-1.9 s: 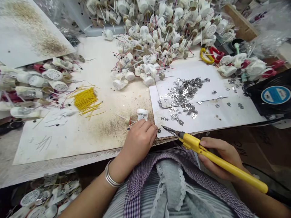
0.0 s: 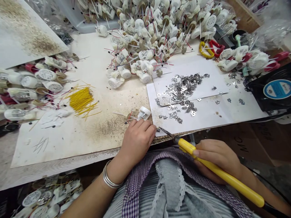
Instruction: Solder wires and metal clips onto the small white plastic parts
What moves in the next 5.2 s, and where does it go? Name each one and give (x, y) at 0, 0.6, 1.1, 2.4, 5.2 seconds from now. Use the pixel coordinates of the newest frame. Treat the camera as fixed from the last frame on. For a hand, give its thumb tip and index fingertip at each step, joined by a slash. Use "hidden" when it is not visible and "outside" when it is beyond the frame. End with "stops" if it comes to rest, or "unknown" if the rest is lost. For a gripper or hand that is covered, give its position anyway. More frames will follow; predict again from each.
yellow soldering iron: hidden (238, 118) (234, 104) hidden hidden
white plastic part with wires: (144, 114) (144, 113) (135, 131) outside hidden
small metal clip: (158, 130) (158, 130) (143, 142) hidden hidden
left hand: (155, 129)/(154, 131) (155, 130)/(154, 131) (138, 146)/(140, 145) outside outside

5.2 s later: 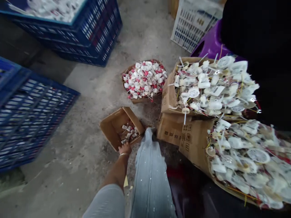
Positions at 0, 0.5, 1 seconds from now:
nearly empty cardboard box: (121, 128) (125, 138) (137, 163)

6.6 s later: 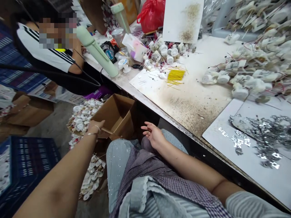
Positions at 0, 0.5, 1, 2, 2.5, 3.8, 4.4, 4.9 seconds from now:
yellow soldering iron: hidden hidden hidden outside outside outside (254, 135) outside
white plastic part with wires: (209, 79) (209, 79) (209, 79) (209, 79) (207, 78) (205, 111) (193, 96) (191, 103)
nearly empty cardboard box: (115, 117) (115, 117) (114, 120) (143, 100) stops
left hand: (109, 120)/(106, 118) (124, 122)/(121, 120) (127, 131)/(124, 129) (157, 90)/(155, 90) (207, 82)/(211, 71) (208, 109)/(209, 114) (204, 88)/(203, 88) (211, 120)/(208, 123)
right hand: (146, 126)/(145, 123) (157, 130)/(154, 128) (167, 132)/(162, 133) outside outside outside (235, 128)/(246, 123) (282, 151)/(276, 147)

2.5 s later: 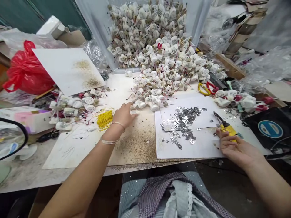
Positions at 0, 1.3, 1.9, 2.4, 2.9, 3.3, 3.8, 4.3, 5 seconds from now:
yellow soldering iron: (230, 130) (208, 137) (179, 138) (202, 148) (215, 179) (212, 178) (209, 183) (210, 163) (140, 144)
white plastic part with wires: (134, 111) (149, 138) (131, 138) (135, 142) (137, 141) (137, 141) (137, 142) (138, 142) (136, 149)
left hand: (136, 114)/(132, 105) (149, 136)/(153, 138) (134, 127)/(133, 127) (156, 145)/(157, 148) (162, 145)/(160, 147) (163, 145)/(161, 147) (162, 145)/(161, 148) (162, 147)/(161, 150) (136, 168)/(139, 168)
right hand: (229, 140)/(217, 130) (220, 135)/(203, 134) (170, 140)/(171, 134) (191, 143)/(189, 142) (200, 174)/(201, 166) (199, 173)/(197, 162) (196, 176)/(193, 171) (199, 159)/(203, 149) (139, 152)/(132, 148)

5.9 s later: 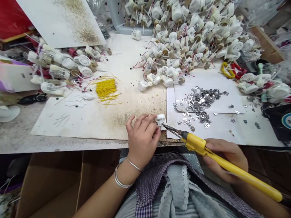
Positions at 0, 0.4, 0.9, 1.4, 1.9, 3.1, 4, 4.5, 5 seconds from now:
yellow soldering iron: (217, 159) (216, 164) (217, 160) (193, 119) (180, 114) (186, 120) (210, 158) (206, 162) (219, 108)
small bunch of yellow wires: hidden hidden hidden hidden (105, 89) (112, 106) stops
left hand: (158, 127)/(159, 131) (158, 127)/(158, 131) (158, 128)/(159, 131) (158, 128)/(158, 131) (111, 98)/(111, 89) (156, 125)/(158, 126) (150, 126)/(151, 128) (150, 126)/(151, 128) (152, 124)/(153, 127)
right hand: (203, 157)/(207, 147) (200, 158)/(202, 153) (202, 157)/(203, 150) (181, 124)/(182, 113) (167, 120)/(170, 110) (170, 122)/(175, 113) (194, 154)/(196, 149) (192, 156)/(189, 155) (209, 110)/(211, 102)

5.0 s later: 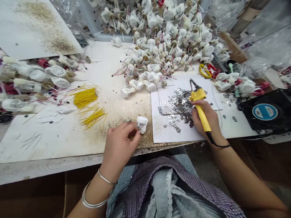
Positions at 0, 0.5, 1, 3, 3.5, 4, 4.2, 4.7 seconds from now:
yellow soldering iron: (200, 108) (184, 113) (174, 120) hidden (181, 124) (162, 117) (164, 117) (166, 116)
white plastic part with wires: (127, 92) (127, 92) (127, 92) (127, 92) (127, 92) (127, 92) (124, 92) (121, 115)
single yellow wire: (138, 130) (140, 130) (153, 132) hidden hidden hidden hidden hidden
left hand: (138, 132)/(139, 135) (139, 136)/(137, 136) (154, 134)/(154, 134) (159, 133)/(156, 137) unknown
right hand: (192, 111)/(192, 104) (179, 115)/(175, 108) (168, 122)/(164, 117) unknown

